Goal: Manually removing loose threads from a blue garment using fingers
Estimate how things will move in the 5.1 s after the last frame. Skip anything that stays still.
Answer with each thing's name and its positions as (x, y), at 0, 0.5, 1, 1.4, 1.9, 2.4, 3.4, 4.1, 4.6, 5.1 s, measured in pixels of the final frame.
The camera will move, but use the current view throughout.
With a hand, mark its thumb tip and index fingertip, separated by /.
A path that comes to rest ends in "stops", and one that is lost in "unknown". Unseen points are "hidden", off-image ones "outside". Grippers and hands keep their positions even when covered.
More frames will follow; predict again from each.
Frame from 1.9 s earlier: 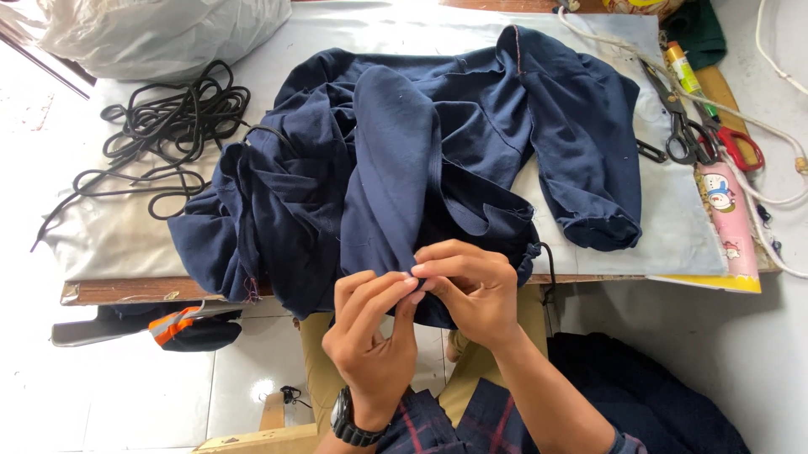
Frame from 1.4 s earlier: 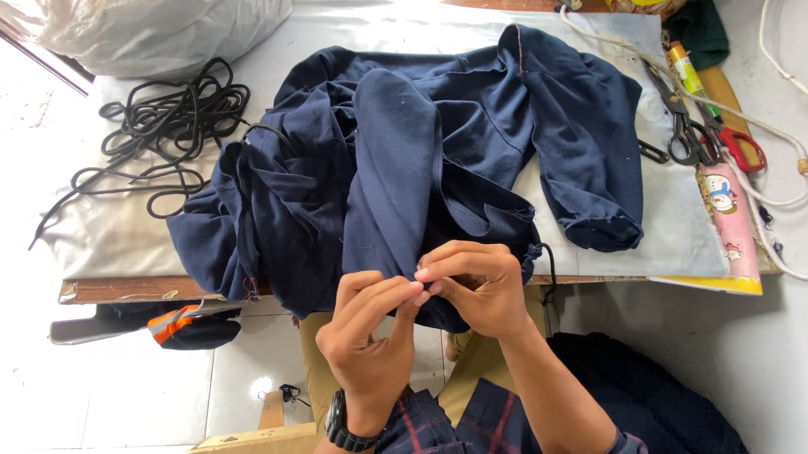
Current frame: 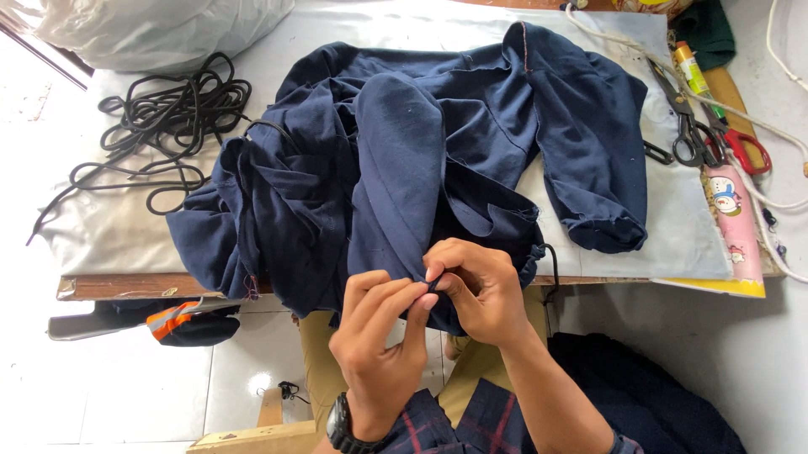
left hand: (429, 292)/(426, 289) (421, 284)/(416, 275) (417, 292)/(414, 287) (422, 291)/(418, 291) (416, 290)/(409, 293) (408, 285)/(407, 289) (403, 273)/(401, 280) (342, 223)/(339, 231) (393, 252)/(396, 249) (372, 233)/(368, 246)
right hand: (441, 274)/(429, 281) (430, 279)/(428, 264) (424, 277)/(412, 276) (428, 280)/(420, 285) (424, 284)/(420, 262) (412, 291)/(407, 283) (417, 280)/(419, 283) (439, 293)/(435, 300) (455, 278)/(441, 283) (455, 289)/(445, 297)

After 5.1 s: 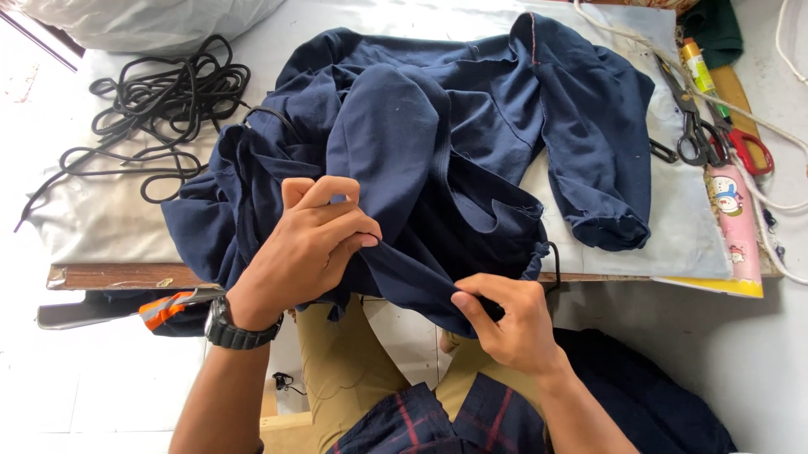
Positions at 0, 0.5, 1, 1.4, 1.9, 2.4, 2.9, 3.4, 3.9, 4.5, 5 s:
left hand: (377, 227)/(373, 241) (427, 256)/(430, 242) (384, 194)/(389, 201) (438, 225)/(431, 209) (422, 274)/(423, 254) (415, 278)/(422, 281) (402, 286)/(413, 288) (410, 302)/(424, 302) (417, 297)/(405, 280) (414, 293)/(410, 292) (402, 286)/(402, 288)
right hand: (460, 286)/(449, 293) (434, 268)/(425, 262) (426, 283)/(424, 289) (438, 271)/(433, 284) (434, 276)/(430, 274) (431, 279)/(433, 283) (431, 292)/(421, 278) (431, 290)/(421, 277) (431, 283)/(428, 289) (417, 290)/(411, 281) (416, 287)/(412, 271)

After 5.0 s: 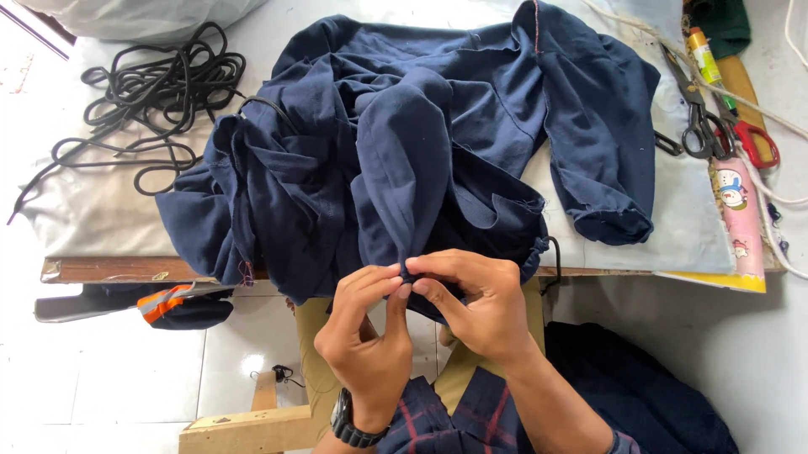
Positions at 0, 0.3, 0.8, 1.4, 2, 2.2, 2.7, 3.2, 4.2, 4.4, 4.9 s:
left hand: (400, 280)/(400, 282) (395, 275)/(398, 287) (399, 275)/(391, 261) (397, 272)/(396, 275) (413, 275)/(411, 276) (412, 274)/(412, 277) (410, 277)/(401, 299) (452, 310)/(440, 322) (387, 257)/(388, 261) (387, 263)/(392, 264) (398, 283)/(405, 286)
right hand: (414, 282)/(410, 265) (412, 278)/(407, 270) (411, 275)/(408, 251) (407, 281)/(402, 276) (403, 256)/(405, 265) (397, 262)/(400, 267) (396, 252)/(405, 261) (407, 233)/(407, 238) (409, 263)/(392, 246) (399, 268)/(399, 248) (412, 271)/(413, 273)

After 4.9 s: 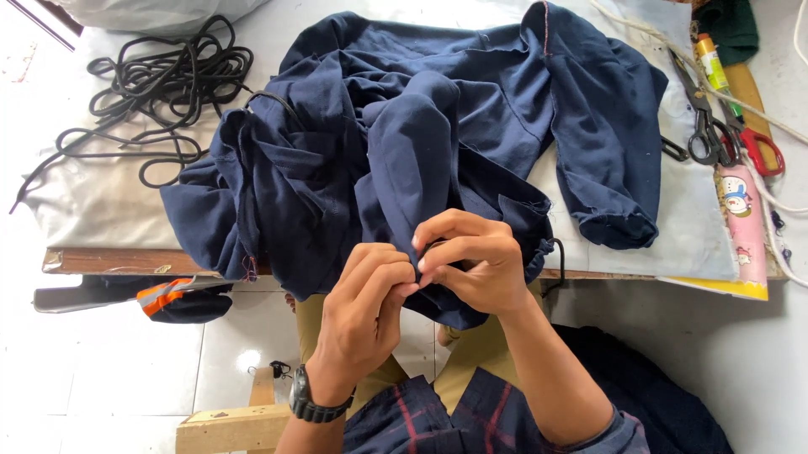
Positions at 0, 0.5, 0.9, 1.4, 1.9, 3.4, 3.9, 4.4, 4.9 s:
left hand: (407, 281)/(412, 284) (406, 273)/(405, 274) (403, 267)/(392, 253) (409, 274)/(406, 268) (405, 276)/(393, 261) (427, 277)/(412, 305) (415, 247)/(422, 247) (389, 237)/(388, 251) (407, 262)/(408, 257)
right hand: (420, 270)/(421, 271) (413, 261)/(410, 261) (413, 264)/(411, 266) (412, 264)/(400, 243) (416, 261)/(410, 266) (431, 266)/(410, 268) (436, 242)/(429, 249) (443, 254)/(438, 249) (431, 255)/(431, 246)

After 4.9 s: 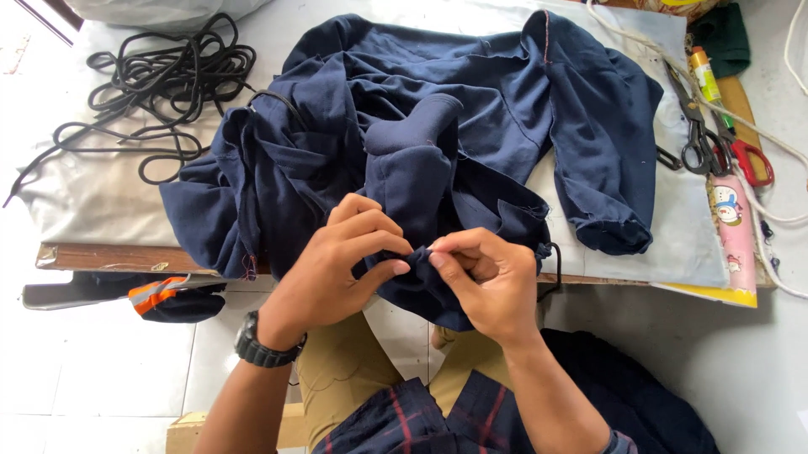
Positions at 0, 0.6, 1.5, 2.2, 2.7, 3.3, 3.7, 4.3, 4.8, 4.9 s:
navy blue hooded garment: (412, 161) (409, 159) (410, 160) (426, 157) (432, 160) stops
left hand: (410, 263)/(412, 258) (388, 246)/(384, 262) (412, 258)/(430, 276) (447, 255)/(456, 242) (464, 262)/(473, 251) (446, 259)/(446, 233) (452, 260)/(458, 254) (455, 276)/(454, 265) (460, 285)/(453, 265) (458, 285)/(454, 269)
right hand: (434, 256)/(434, 248) (433, 276)/(426, 272) (429, 284)/(413, 257) (453, 262)/(455, 251) (462, 248)/(464, 254) (455, 257)/(449, 240) (463, 253)/(459, 260) (453, 258)/(455, 248) (458, 257)/(443, 253) (457, 254)/(446, 258)

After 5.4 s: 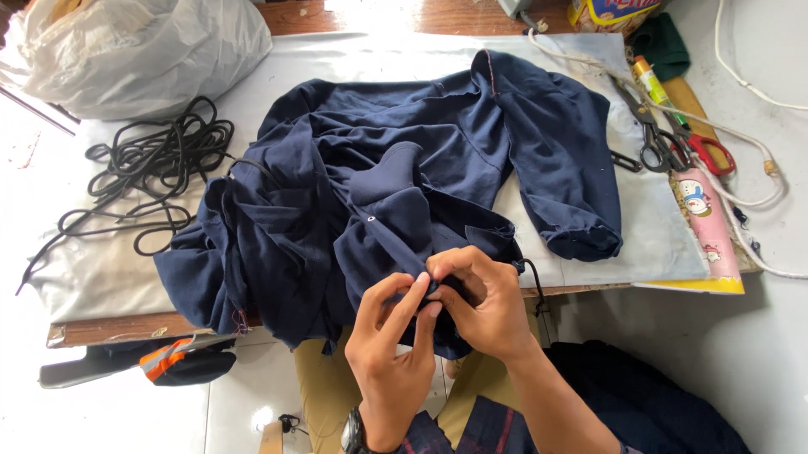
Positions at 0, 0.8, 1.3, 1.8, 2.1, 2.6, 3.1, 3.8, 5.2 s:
left hand: (428, 299)/(425, 276) (402, 296)/(402, 277) (401, 281)/(406, 290) (378, 266)/(381, 285) (378, 272)/(383, 291) (348, 270)/(351, 282) (393, 278)/(392, 284) (395, 284)/(392, 307) (403, 302)/(404, 313)
right hand: (436, 283)/(440, 277) (420, 285)/(420, 297) (417, 290)/(410, 273) (421, 302)/(415, 303) (421, 304)/(418, 308) (436, 314)/(433, 312) (400, 292)/(390, 283) (394, 298)/(410, 297) (400, 294)/(393, 298)

